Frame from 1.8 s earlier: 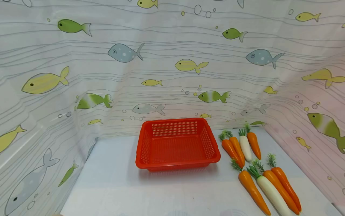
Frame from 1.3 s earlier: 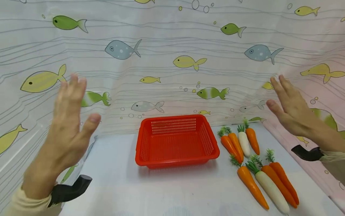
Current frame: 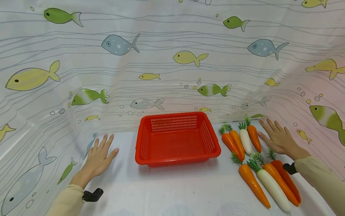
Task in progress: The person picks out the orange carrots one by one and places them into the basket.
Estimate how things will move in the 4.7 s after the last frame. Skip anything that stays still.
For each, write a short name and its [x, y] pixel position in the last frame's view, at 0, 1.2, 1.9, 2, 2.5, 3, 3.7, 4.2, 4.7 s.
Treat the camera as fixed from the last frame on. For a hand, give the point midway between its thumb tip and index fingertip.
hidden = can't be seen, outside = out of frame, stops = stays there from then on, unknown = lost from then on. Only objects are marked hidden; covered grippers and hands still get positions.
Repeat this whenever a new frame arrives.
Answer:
red plastic basket: [177, 140] [177, 140] [177, 140] [177, 140] [177, 140] [181, 140] [186, 139] [189, 139] [191, 138]
small orange carrot: [231, 145] [231, 145] [231, 145] [231, 145] [231, 145] [230, 145] [232, 146] [233, 140] [236, 119]
left hand: [112, 142] [126, 139] [133, 141] [133, 141] [134, 141] [138, 141] [144, 139] [146, 139] [148, 139]

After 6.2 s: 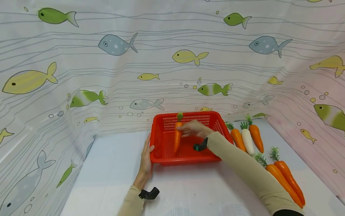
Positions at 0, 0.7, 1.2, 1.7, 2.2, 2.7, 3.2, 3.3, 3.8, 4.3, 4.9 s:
small orange carrot: [178, 136] [166, 142] [165, 144] stops
right hand: [175, 129] [163, 137] [163, 137] [162, 138] [162, 139] [163, 138] [183, 123] [190, 117] [225, 117] [234, 136] [233, 135]

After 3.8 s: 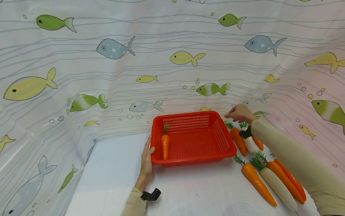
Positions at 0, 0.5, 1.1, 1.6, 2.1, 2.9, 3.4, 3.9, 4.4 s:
small orange carrot: [238, 140] [238, 140] [238, 140] [238, 140] [238, 144] [236, 141] [233, 126] [234, 113] [214, 116]
right hand: [224, 116] [234, 135] [232, 134] [233, 134] [231, 135] [230, 133] [232, 116] [234, 104] [213, 107]

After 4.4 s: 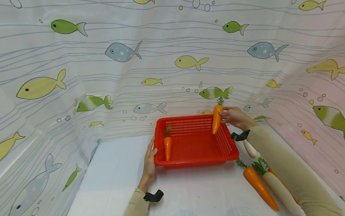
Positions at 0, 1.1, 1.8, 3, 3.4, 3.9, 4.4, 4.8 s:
small orange carrot: [217, 118] [183, 138] [175, 147] stops
right hand: [216, 110] [180, 130] [172, 139] [173, 143] [177, 142] [204, 122] [234, 120] [255, 128]

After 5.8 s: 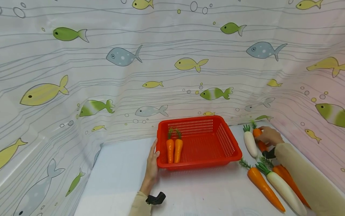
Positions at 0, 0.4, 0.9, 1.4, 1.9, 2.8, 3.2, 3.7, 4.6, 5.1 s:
small orange carrot: [260, 140] [263, 140] [261, 128] [248, 125] [235, 125] [210, 130] [202, 135] [194, 141] [188, 147] [187, 148]
right hand: [257, 135] [262, 134] [262, 120] [248, 118] [233, 119] [209, 122] [201, 128] [192, 134] [186, 142] [186, 144]

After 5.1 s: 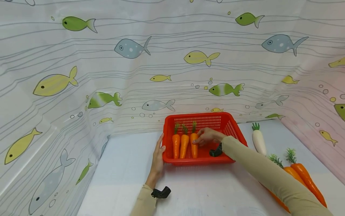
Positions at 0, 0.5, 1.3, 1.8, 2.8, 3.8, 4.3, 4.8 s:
right hand: [192, 140] [192, 140] [192, 139] [208, 129] [252, 152] [259, 179] [257, 176] [251, 175]

